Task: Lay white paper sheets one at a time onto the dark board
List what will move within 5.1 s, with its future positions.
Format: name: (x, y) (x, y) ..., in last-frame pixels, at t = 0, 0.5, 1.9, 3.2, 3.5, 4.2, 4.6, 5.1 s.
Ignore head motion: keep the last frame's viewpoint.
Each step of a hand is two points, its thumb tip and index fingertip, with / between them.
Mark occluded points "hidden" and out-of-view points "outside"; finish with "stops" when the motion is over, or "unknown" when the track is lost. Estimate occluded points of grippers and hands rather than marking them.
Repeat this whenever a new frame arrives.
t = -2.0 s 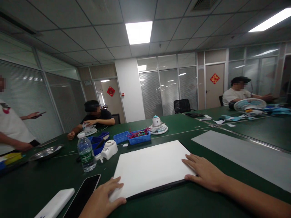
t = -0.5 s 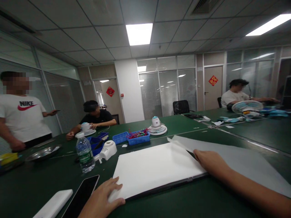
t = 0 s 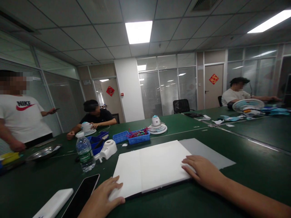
dark glossy board: (152, 171) (152, 171) (152, 171) (164, 170) (186, 185) (233, 176) (222, 172) (183, 175)
opaque white sheet: (151, 168) (151, 168) (151, 168) (164, 164) (189, 180) (243, 163) (248, 155) (244, 152)
translucent white sheet: (182, 162) (167, 164) (153, 166) (164, 164) (189, 179) (243, 163) (248, 155) (229, 153)
left hand: (122, 199)/(122, 185) (122, 201)/(121, 179) (123, 202)/(123, 184) (116, 191)/(124, 187) (131, 176)/(138, 174) (185, 164)/(187, 157) (190, 160)/(196, 155) (134, 181)/(149, 173)
right hand: (184, 168)/(181, 163) (185, 170)/(180, 162) (187, 179)/(179, 167) (208, 165)/(200, 159) unknown

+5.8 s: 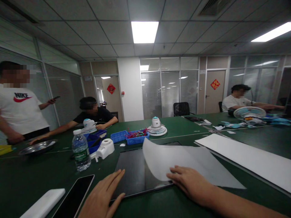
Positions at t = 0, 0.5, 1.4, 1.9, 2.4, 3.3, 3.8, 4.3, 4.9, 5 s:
translucent white sheet: (186, 163) (155, 168) (160, 175) (153, 181) stops
translucent white sheet: hidden hidden hidden hidden (245, 166) (180, 170) (171, 173) (163, 174) (160, 173) (160, 173)
left hand: (122, 193)/(124, 172) (120, 199)/(117, 186) (120, 199)/(115, 187) (117, 199)/(115, 188) (116, 197)/(116, 193) (111, 194)/(113, 189) (115, 198)/(118, 187) (117, 204)/(118, 184) (115, 205)/(117, 192) (116, 204)/(117, 190)
right hand: (175, 182)/(166, 175) (174, 175)/(172, 161) (191, 165)/(192, 158) (216, 156)/(217, 152) (209, 155)/(208, 153) (187, 189)/(180, 179) (187, 191)/(180, 184) (190, 197)/(176, 186) (189, 195)/(177, 178) (189, 195)/(177, 179)

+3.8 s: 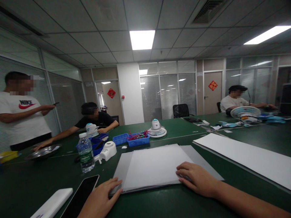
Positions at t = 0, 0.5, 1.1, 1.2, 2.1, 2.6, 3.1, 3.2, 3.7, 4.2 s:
translucent white sheet: (168, 167) (161, 168) (159, 167) (159, 167) (153, 166) stops
right hand: (181, 180)/(176, 176) (183, 184)/(172, 177) (182, 183)/(173, 171) (183, 183)/(173, 172) (180, 172)/(180, 173) (181, 170)/(180, 167) (181, 172)/(179, 171) (181, 172)/(179, 172) (207, 153)/(209, 147) unknown

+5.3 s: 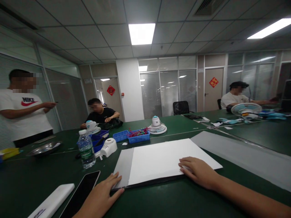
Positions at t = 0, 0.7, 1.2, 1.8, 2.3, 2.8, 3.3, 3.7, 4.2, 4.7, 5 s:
opaque white sheet: (168, 160) (157, 160) (153, 162) stops
translucent white sheet: (243, 154) (243, 154) (243, 154) (243, 154) (241, 156) (239, 157) (233, 159) (194, 161) (190, 160) (166, 167) (156, 164)
left hand: (123, 190)/(122, 177) (123, 190)/(123, 174) (123, 189)/(123, 177) (123, 188)/(124, 178) (122, 190)/(123, 179) (122, 190)/(123, 179) (122, 189)/(122, 179) (121, 189)/(122, 178) (121, 190)/(123, 179) (123, 197)/(121, 176) (123, 203)/(122, 175)
right hand: (182, 169)/(178, 165) (182, 173)/(176, 167) (183, 164)/(182, 155) (188, 157)/(187, 149) unknown

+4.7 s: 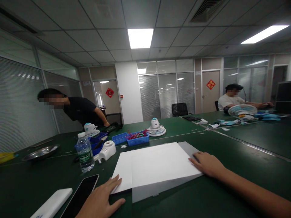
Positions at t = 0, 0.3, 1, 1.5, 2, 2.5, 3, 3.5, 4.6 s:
dark glossy board: (153, 168) (153, 168) (153, 168) (153, 168) (155, 165) (159, 167) (197, 187) (231, 180) (151, 170)
opaque white sheet: (152, 165) (152, 165) (152, 165) (152, 165) (154, 162) (159, 162) (200, 181) (236, 167) (231, 151)
translucent white sheet: (166, 168) (155, 166) (152, 165) (153, 165) (154, 162) (159, 162) (199, 182) (237, 169) (221, 155)
left hand: (123, 200)/(121, 178) (123, 206)/(122, 177) (121, 190)/(123, 180) (121, 191)/(123, 181) (121, 192)/(123, 184) (124, 189)/(129, 187) (148, 182)/(152, 178) (191, 170)/(192, 164) (124, 205)/(140, 190)
right hand: (190, 158)/(193, 156) (186, 161)/(187, 158) (185, 175)/(180, 159) (184, 163)/(187, 155) (195, 157)/(190, 145) (203, 161)/(189, 153) unknown

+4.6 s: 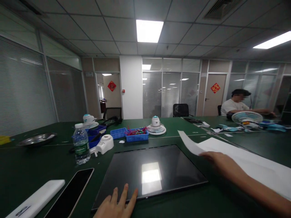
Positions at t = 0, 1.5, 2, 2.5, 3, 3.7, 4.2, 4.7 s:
opaque white sheet: (246, 160) (246, 160) (250, 164) (230, 166) (201, 169) (175, 171) (161, 168) (156, 171)
translucent white sheet: (230, 163) (152, 170) (156, 170) (156, 170) (156, 170) (156, 170) (156, 170) hidden
left hand: (118, 208)/(137, 192) (120, 198)/(118, 180) (121, 199)/(118, 182) (120, 200)/(117, 182) (120, 201)/(118, 182) (122, 205)/(123, 179) (123, 201)/(122, 179) (123, 202)/(123, 181)
right hand: (210, 162)/(201, 156) (188, 171)/(190, 165) (217, 157)/(219, 154) unknown

